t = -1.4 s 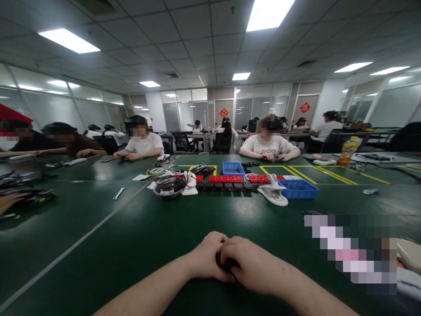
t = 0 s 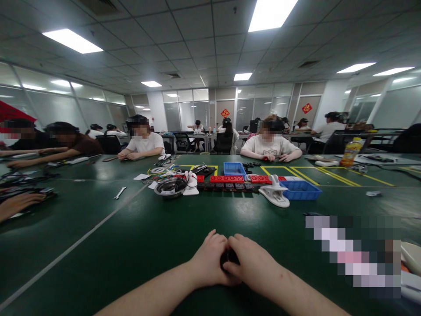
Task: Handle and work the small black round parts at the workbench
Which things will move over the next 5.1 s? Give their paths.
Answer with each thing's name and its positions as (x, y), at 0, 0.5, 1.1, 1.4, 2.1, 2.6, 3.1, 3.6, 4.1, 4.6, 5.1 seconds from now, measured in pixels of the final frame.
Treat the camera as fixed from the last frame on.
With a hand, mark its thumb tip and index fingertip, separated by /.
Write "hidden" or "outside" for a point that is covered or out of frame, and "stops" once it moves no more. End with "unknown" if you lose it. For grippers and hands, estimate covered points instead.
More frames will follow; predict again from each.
black round cap nut: (232, 255) (228, 261) (233, 254) (232, 255) (229, 262) (233, 254) (232, 256) (231, 262) (234, 256) (234, 258) (232, 264)
left hand: (239, 286)/(237, 252) (229, 285)/(235, 254) (245, 293)/(234, 254) (239, 287)/(234, 254) (234, 291)/(236, 251) (243, 301)/(236, 247) (244, 290)/(233, 256) (234, 290)/(238, 262) (239, 297)/(239, 242) (245, 296)/(237, 255) (236, 291)/(237, 260)
right hand: (228, 264)/(229, 254) (235, 277)/(222, 278) (231, 265)/(231, 256) (230, 265)/(229, 254) (235, 280)/(227, 284) (227, 261)/(231, 251) (229, 264)/(232, 255) (243, 279)/(227, 276) (231, 263)/(229, 256) (232, 269)/(232, 258) (239, 278)/(227, 265)

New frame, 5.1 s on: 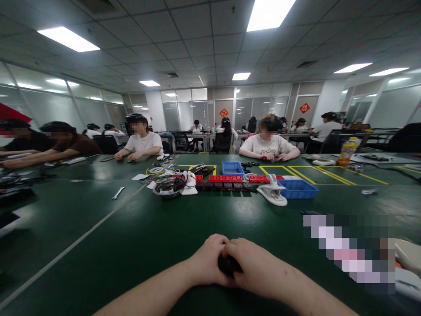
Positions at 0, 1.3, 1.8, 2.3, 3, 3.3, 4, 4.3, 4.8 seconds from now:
black round cap nut: (230, 262) (233, 255) (231, 261) (229, 260) (232, 253) (232, 254) (226, 262) (234, 256) (244, 232)
right hand: (237, 275)/(225, 263) (231, 264)/(233, 254) (238, 272)/(223, 262) (233, 271)/(227, 280) (231, 259)/(232, 253) (229, 263)/(232, 254) (237, 275)/(227, 288) (229, 269)/(230, 249) (245, 241)/(239, 233)

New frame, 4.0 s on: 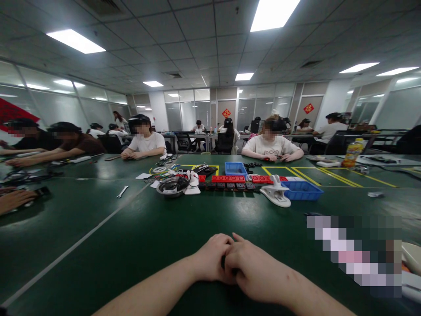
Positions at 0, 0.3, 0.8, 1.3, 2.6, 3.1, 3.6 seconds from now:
black round threaded body: (228, 268) (233, 263) (234, 261) (232, 257) hidden hidden outside
black round cap nut: (230, 261) (238, 256) (248, 232) (242, 234) (241, 240) (241, 240) (237, 242)
left hand: (235, 286)/(241, 258) (242, 287)/(244, 253) (239, 282)/(237, 258) (239, 271)/(240, 255) unknown
right hand: (241, 274)/(231, 287) (233, 269)/(234, 248) (249, 241)/(243, 233) (244, 242)/(235, 230) (236, 238)/(231, 238) (237, 238)/(230, 239) (235, 245)/(229, 224)

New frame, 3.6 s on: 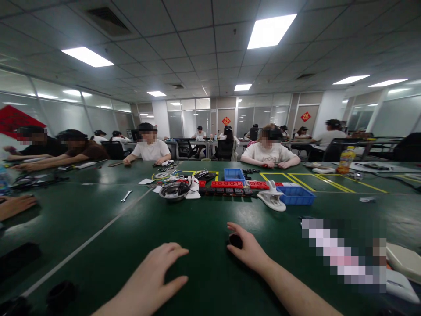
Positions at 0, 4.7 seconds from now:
right hand: (232, 245)/(227, 225) (239, 224)/(234, 218)

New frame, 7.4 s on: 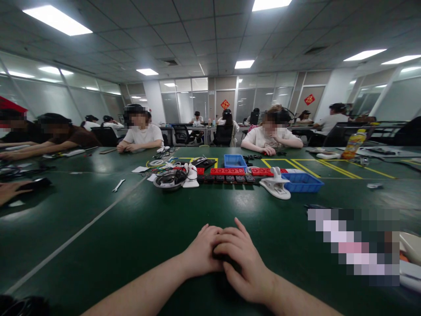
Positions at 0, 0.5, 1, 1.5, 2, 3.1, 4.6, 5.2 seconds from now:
black round fitting with cap: (224, 253) (227, 245) (229, 238) (233, 237) (237, 240) (229, 245) (228, 247) (235, 242)
left hand: (229, 267)/(232, 239) (233, 261)/(228, 243) (231, 253)/(232, 238) (237, 265)/(235, 222) (242, 262)/(229, 232) (235, 262)/(239, 235) (234, 264)/(240, 246) (241, 260)/(236, 241)
right hand: (228, 265)/(216, 258) (221, 244)/(229, 237) (238, 246)/(224, 242) (237, 229)/(234, 217) (245, 221)/(242, 217) (240, 254)/(230, 260) (240, 259)/(228, 267) (230, 240)/(235, 236)

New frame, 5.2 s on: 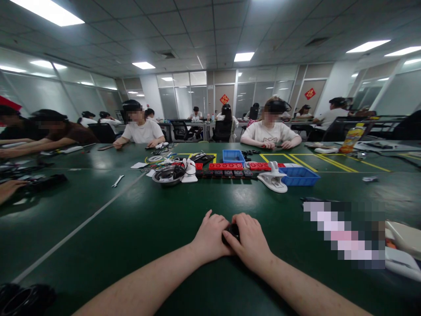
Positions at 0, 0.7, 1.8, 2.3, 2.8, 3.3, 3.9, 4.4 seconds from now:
black round fitting with cap: (232, 233) (225, 240) (228, 239) (226, 240) (233, 232) (231, 237) (233, 237) (232, 233)
left hand: (237, 249)/(233, 232) (231, 257)/(235, 235) (230, 253)/(235, 234) (230, 257)/(239, 230) (241, 257)/(232, 233) (231, 252)/(235, 235) (238, 262)/(235, 224) (238, 250)/(232, 231)
right hand: (226, 231)/(232, 227) (236, 247)/(226, 249) (235, 242)/(224, 239) (236, 250)/(228, 255) (226, 233)/(232, 226) (231, 236)/(227, 232) (228, 239)/(227, 224) (226, 235)/(232, 229)

